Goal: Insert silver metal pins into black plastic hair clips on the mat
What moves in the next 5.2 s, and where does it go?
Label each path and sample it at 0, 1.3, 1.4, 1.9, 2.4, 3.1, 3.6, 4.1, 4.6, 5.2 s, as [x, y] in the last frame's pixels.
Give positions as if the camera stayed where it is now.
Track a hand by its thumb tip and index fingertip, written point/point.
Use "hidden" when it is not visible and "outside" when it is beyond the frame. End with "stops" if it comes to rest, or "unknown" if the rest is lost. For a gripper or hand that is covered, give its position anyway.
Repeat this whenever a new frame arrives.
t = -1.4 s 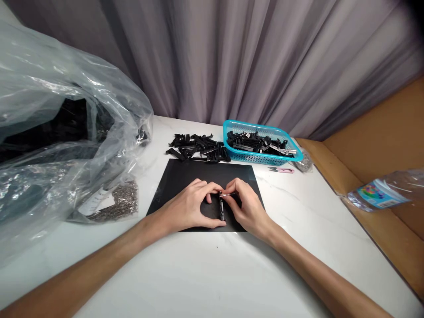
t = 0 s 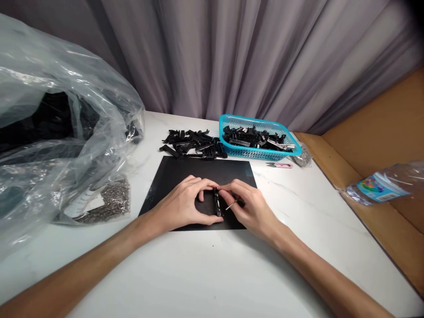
thin metal rod tool: [233, 204] [236, 180] [236, 179] [235, 184] [232, 189] [229, 195] [224, 196] [224, 194] [223, 197] [223, 193]
left hand: [220, 220]/[218, 191] [221, 221]/[219, 193] [221, 222]/[219, 192] [218, 198]/[217, 186] [215, 186]/[214, 190] [220, 222]/[218, 192] [219, 219]/[219, 190] stops
right hand: [223, 194]/[217, 195] [232, 179]/[226, 186] [231, 180]/[228, 187] [228, 184]/[226, 191] [240, 175]/[232, 184] [226, 192]/[220, 193] [223, 190]/[218, 193] [224, 190]/[221, 194] [223, 192]/[218, 192] [225, 191]/[219, 191]

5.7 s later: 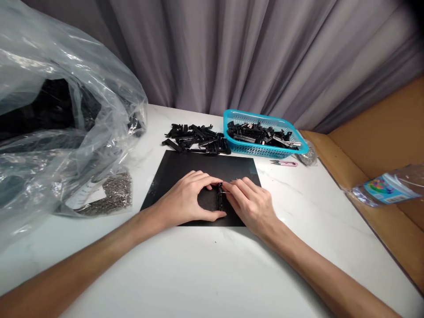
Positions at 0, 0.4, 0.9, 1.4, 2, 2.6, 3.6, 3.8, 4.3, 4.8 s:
thin metal rod tool: [227, 193] [226, 209] [226, 206] [245, 186] [237, 196] [234, 195] hidden hidden hidden hidden
right hand: [230, 190]/[223, 188] [228, 194]/[223, 196] [229, 192]/[220, 193] [259, 168]/[241, 176] [229, 187]/[222, 188] [231, 185]/[224, 189] [229, 181]/[225, 186] [227, 182]/[226, 188] [229, 184]/[224, 187] [228, 186]/[225, 188]

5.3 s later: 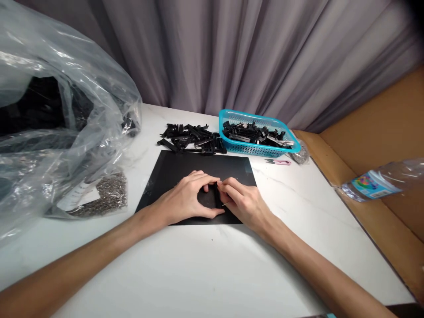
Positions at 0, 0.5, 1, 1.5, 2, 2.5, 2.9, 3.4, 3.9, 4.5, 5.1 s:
right hand: [226, 189]/[221, 195] [228, 190]/[223, 195] [230, 179]/[228, 182] [222, 180]/[225, 184] [221, 182]/[224, 183] [219, 182]/[228, 185] [224, 175]/[227, 184] [224, 180]/[226, 185] [220, 182]/[226, 185] stops

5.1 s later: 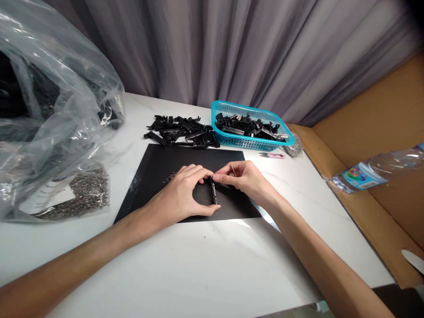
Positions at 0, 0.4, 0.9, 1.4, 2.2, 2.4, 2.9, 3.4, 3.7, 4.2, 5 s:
thin metal rod tool: [233, 170] [231, 168] [233, 171] [248, 174] [249, 184] [240, 180] [238, 168] [234, 170] stops
right hand: [212, 178]/[218, 180] [211, 179]/[218, 180] [213, 177]/[217, 182] [233, 162]/[224, 171] [234, 166]/[222, 167] [250, 156]/[231, 171] [224, 172]/[224, 173] [219, 174]/[220, 176] [219, 175]/[219, 176] [219, 177]/[218, 180] [216, 177]/[215, 180]

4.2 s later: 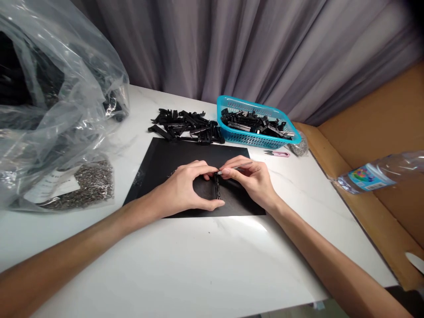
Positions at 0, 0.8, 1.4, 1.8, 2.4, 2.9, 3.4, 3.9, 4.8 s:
thin metal rod tool: [238, 165] [237, 167] [237, 170] [241, 165] [240, 170] [238, 179] [238, 179] [244, 170] [256, 166]
left hand: [222, 204]/[220, 179] [224, 203]/[220, 182] [224, 202]/[218, 183] [220, 201]/[219, 177] [219, 206]/[218, 180] [218, 206]/[218, 179] [218, 207]/[219, 181] [216, 207]/[219, 178] [207, 205]/[221, 174]
right hand: [225, 172]/[223, 175] [222, 172]/[220, 175] [219, 174]/[217, 176] [225, 169]/[223, 171] [226, 175]/[223, 175] [223, 182]/[219, 181] [225, 181]/[219, 181] [233, 170]/[226, 177] [231, 179]/[226, 168]

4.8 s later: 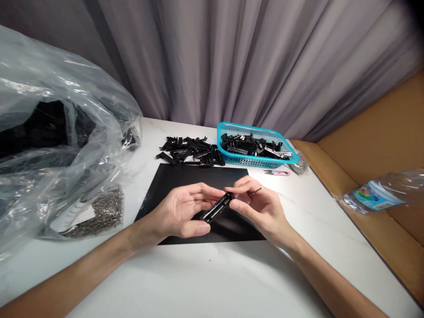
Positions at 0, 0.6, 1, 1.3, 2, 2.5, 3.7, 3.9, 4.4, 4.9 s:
thin metal rod tool: [254, 192] [254, 188] [252, 187] [241, 187] [234, 197] [237, 195] [275, 149] [268, 163] [246, 203] [231, 220]
left hand: [210, 232]/[223, 200] [209, 236]/[227, 201] [212, 241]/[226, 198] [220, 227]/[224, 190] [222, 228]/[221, 190] [216, 207]/[215, 195] [177, 170]/[184, 159] [177, 172]/[186, 162] [177, 167]/[184, 160] [191, 179]/[196, 172]
right hand: [232, 205]/[227, 194] [233, 206]/[231, 195] [233, 206]/[231, 195] [224, 205]/[222, 189] [225, 208]/[223, 206] [228, 202]/[222, 207] [269, 137]/[262, 140] [261, 140]/[252, 147] [233, 189]/[231, 193] [220, 205]/[217, 204]

